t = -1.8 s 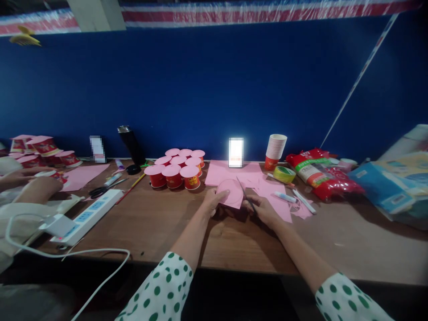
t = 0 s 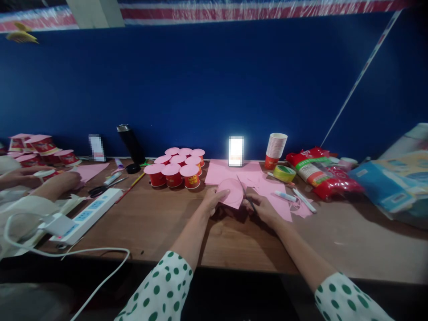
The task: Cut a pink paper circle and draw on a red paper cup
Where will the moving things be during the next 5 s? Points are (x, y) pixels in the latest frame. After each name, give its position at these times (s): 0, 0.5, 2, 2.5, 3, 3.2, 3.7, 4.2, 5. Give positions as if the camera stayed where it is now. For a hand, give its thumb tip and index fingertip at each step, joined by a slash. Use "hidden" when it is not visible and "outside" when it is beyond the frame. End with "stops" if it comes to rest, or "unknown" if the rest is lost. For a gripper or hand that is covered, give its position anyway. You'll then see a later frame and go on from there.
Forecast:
pink paper piece with traced circle: (231, 193) (230, 193) (233, 187) (232, 187) (232, 187) (232, 186) (231, 187) (230, 187) (231, 181)
black-handled scissors: (248, 199) (248, 199) (251, 194) (250, 195) (250, 196) (250, 196) (250, 197) (250, 196) (249, 189)
left hand: (231, 190)/(229, 191) (232, 189)/(230, 190) (237, 189)/(234, 190) (236, 189)/(232, 189) (236, 189)/(231, 188) (235, 189)/(231, 188) (235, 189)/(230, 188) (233, 188)/(228, 192) (234, 180)/(230, 183)

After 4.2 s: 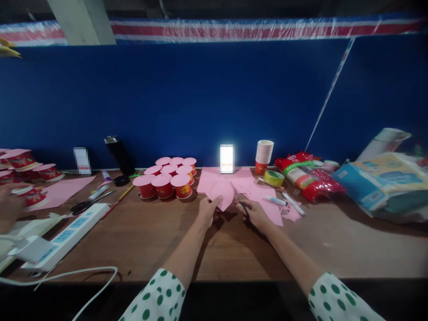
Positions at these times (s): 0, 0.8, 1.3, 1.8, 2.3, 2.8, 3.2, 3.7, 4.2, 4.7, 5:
black-handled scissors: (241, 203) (240, 196) (238, 191) (238, 192) stops
left hand: (224, 196)/(219, 200) (225, 188)/(221, 190) (225, 187)/(222, 189) stops

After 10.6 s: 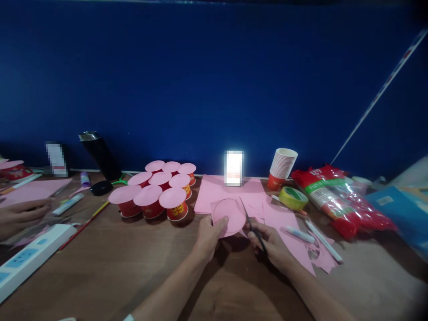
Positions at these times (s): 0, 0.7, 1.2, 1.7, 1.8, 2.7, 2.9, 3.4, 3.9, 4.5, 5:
pink paper piece with traced circle: (229, 217) (229, 216) (228, 216) (230, 217) (230, 217) (234, 210) (234, 208) (228, 213) stops
left hand: (230, 215)/(228, 217) (230, 216)/(228, 217) (229, 215)/(227, 215) (231, 216)/(230, 218) (232, 217)/(230, 218) (221, 209)/(231, 213) (237, 221)/(238, 219) (237, 219)/(235, 224) (237, 219)/(235, 226) (236, 219)/(234, 226) (236, 218)/(234, 221)
right hand: (248, 232)/(244, 229) (248, 231)/(244, 229) (248, 231)/(244, 230) (249, 232)/(244, 229) (249, 232)/(243, 229) (251, 224)/(250, 229) (250, 224)/(246, 226) (244, 230)/(240, 226) (244, 229)/(240, 227) (244, 229)/(241, 228) (241, 233)/(239, 229)

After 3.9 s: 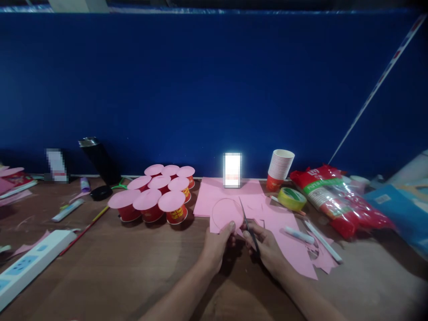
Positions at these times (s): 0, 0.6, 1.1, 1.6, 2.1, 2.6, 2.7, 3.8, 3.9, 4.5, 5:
left hand: (236, 221)/(234, 228) (235, 221)/(233, 228) (234, 220)/(233, 223) (235, 222)/(233, 223) (235, 222)/(232, 225) (234, 221)/(230, 223) stops

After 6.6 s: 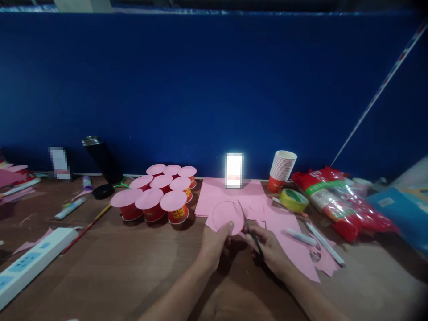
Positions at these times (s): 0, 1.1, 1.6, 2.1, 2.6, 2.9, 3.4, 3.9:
left hand: (233, 222)/(230, 221) (234, 223)/(231, 218) (232, 222)/(231, 229) (232, 221)/(231, 229) (233, 223)/(228, 218) stops

